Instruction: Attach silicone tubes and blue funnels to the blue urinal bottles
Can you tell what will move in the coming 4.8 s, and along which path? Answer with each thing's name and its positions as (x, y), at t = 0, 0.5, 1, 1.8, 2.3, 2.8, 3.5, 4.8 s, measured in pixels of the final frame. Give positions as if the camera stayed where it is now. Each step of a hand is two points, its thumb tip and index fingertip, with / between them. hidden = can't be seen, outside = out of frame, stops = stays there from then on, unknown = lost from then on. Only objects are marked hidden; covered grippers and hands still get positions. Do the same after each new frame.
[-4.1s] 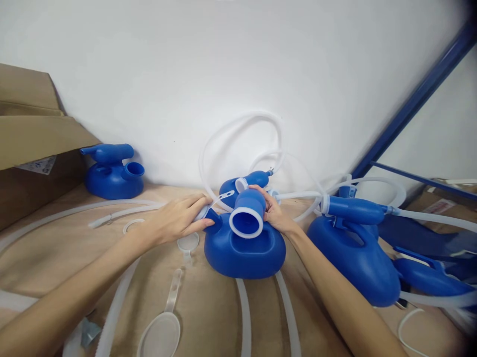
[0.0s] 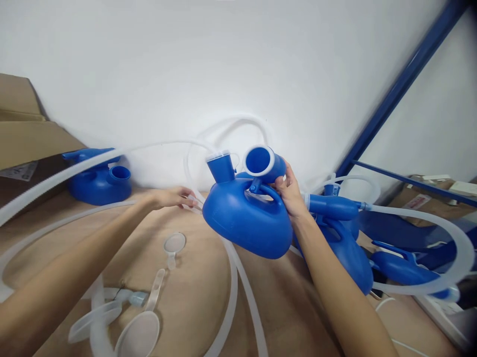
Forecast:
blue urinal bottle: (247, 218) (240, 231) (222, 242) (212, 254) (232, 246) stops
blue funnel with handle and white rim: (265, 165) (243, 178) (220, 203) (210, 219) (273, 185) (268, 190) (266, 203) (259, 212)
translucent silicone tube: (89, 164) (185, 217) (179, 248) (179, 253) (160, 258) (160, 261) (178, 264) (205, 269)
left hand: (199, 203)/(197, 202) (133, 141)/(135, 154) (180, 160)/(189, 167) (180, 161)/(192, 167) (206, 185)/(195, 204) (209, 185)/(215, 180) (211, 209)/(216, 209) (221, 221)/(211, 229)
right hand: (276, 174)/(274, 156) (255, 183)/(255, 162) (231, 206)/(231, 177) (200, 251)/(204, 186) (302, 183)/(240, 167) (287, 177)/(246, 168) (263, 199)/(255, 191) (257, 211)/(248, 196)

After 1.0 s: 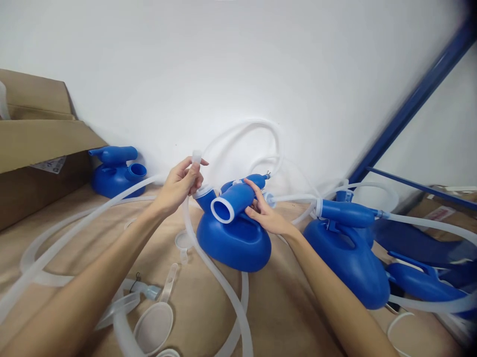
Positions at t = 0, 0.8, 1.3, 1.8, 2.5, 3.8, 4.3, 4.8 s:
blue urinal bottle: (234, 241) (227, 251) (247, 244) stops
blue funnel with handle and white rim: (233, 202) (226, 217) (289, 187) (283, 192) (282, 204) (276, 213) (274, 216) (316, 186)
translucent silicone tube: (195, 243) (195, 248) (180, 250) (181, 253) (199, 257) (224, 263) (206, 270) (201, 246)
left hand: (201, 159)/(206, 166) (200, 160)/(209, 167) (224, 184)/(211, 202) (228, 184)/(232, 180) (231, 207)/(234, 207) (239, 219)/(229, 226) (239, 221)/(226, 222) (226, 179)/(219, 191)
right hand: (246, 206)/(244, 178) (219, 246)/(220, 185) (321, 187)/(256, 169) (304, 180)/(261, 170) (279, 201)/(271, 192) (274, 212)/(264, 197) (272, 217)/(266, 197) (314, 186)/(310, 173)

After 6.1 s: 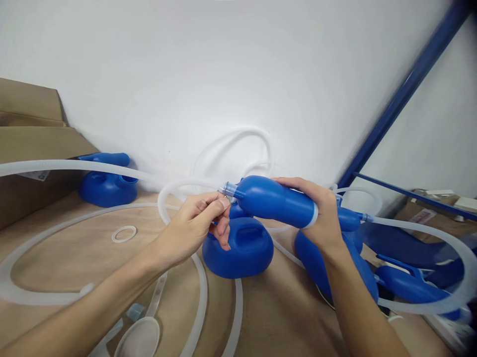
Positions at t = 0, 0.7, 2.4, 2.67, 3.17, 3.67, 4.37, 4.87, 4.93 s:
blue funnel with handle and white rim: (276, 201) (269, 203) hidden (151, 95) (167, 114) (212, 185) (228, 202) (231, 196) (231, 197)
translucent silicone tube: (183, 184) (180, 185) hidden (137, 212) (145, 216) (82, 168) (98, 172) (91, 166) (87, 162)
small translucent lid with strap: hidden hidden hidden (169, 247) (120, 270) (272, 186) (267, 204) (272, 200) (273, 202)
right hand: (279, 202)/(270, 184) (278, 200)/(264, 186) (170, 265)/(165, 266) (175, 254)/(167, 248) (174, 242)/(173, 241) (296, 142)/(281, 176) (274, 153)/(238, 179) (271, 153)/(248, 140) (278, 148)/(255, 135)

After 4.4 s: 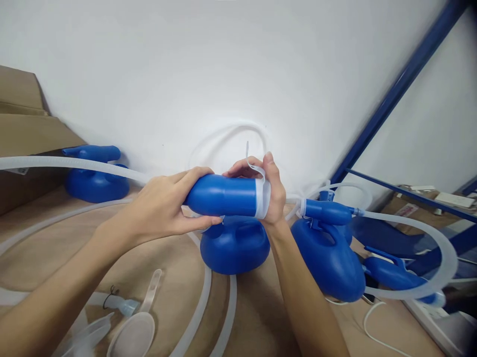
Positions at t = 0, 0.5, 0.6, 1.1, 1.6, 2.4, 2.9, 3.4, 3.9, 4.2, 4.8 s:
blue funnel with handle and white rim: (224, 196) (227, 190) (227, 191) (221, 189) (222, 189) (211, 188) (210, 189) (209, 187) (217, 200) (218, 204) (213, 202)
translucent silicone tube: (82, 164) (73, 156) (68, 151) (67, 166) (61, 172) (58, 182) (66, 189) (68, 188) (57, 188) (53, 187) (46, 186)
small translucent lid with strap: (263, 197) (268, 194) (269, 196) (257, 190) (251, 188) hidden hidden (242, 195) (249, 203) (246, 208) (242, 205)
left hand: (220, 217)/(214, 178) (209, 195)/(213, 164) (211, 197)/(216, 165) (215, 196)/(218, 166) (220, 203)/(216, 168) (222, 203)/(211, 147) (225, 205)/(210, 144) (221, 201)/(204, 145) (222, 212)/(220, 158) (219, 213)/(225, 170) (214, 214)/(219, 162)
right hand: (271, 145)/(234, 173) (269, 146)/(245, 132) (276, 141)/(252, 127) (300, 155)/(221, 136) (263, 142)/(227, 142) (238, 154)/(243, 126) (231, 165)/(232, 153) (226, 164)/(228, 167) (240, 177)/(243, 172) (240, 192)/(246, 182) (231, 179)/(235, 179)

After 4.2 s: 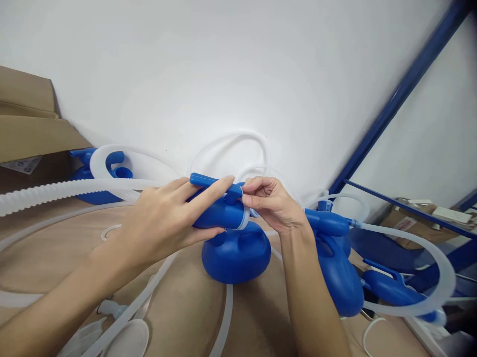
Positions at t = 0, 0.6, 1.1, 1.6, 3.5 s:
blue urinal bottle: (236, 255) (236, 255) (236, 255) (235, 240) (286, 177)
blue funnel with handle and white rim: (218, 210) (214, 209) (205, 183) hidden (348, 153)
translucent silicone tube: (67, 188) (63, 187) (42, 200) (20, 164) (171, 159)
small translucent lid with strap: (245, 215) (242, 212) (248, 177) (237, 41) (366, 175)
left hand: (219, 219)/(227, 178) (214, 220)/(222, 171) (199, 208)/(181, 144) (158, 188)/(124, 80) (169, 184)/(180, 144)
right hand: (240, 200)/(246, 191) (233, 187)/(236, 187) (256, 257)/(236, 209) (239, 227)/(244, 204) (310, 164)/(321, 155)

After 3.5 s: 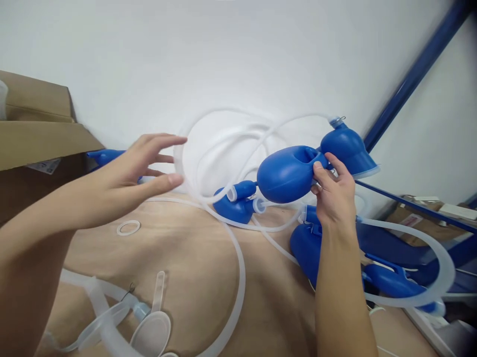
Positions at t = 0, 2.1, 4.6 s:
blue urinal bottle: (289, 175) (274, 209) (271, 209)
blue funnel with handle and white rim: (349, 151) (295, 194) (295, 194)
translucent silicone tube: (181, 159) (209, 159) (209, 159)
blue urinal bottle with rimless funnel: (110, 159) (110, 159) (196, 235)
left hand: (184, 181)/(191, 145) (134, 193)/(125, 188) (141, 221)/(143, 210)
right hand: (311, 162)/(323, 153) (275, 189)/(277, 196) (202, 220)/(200, 208)

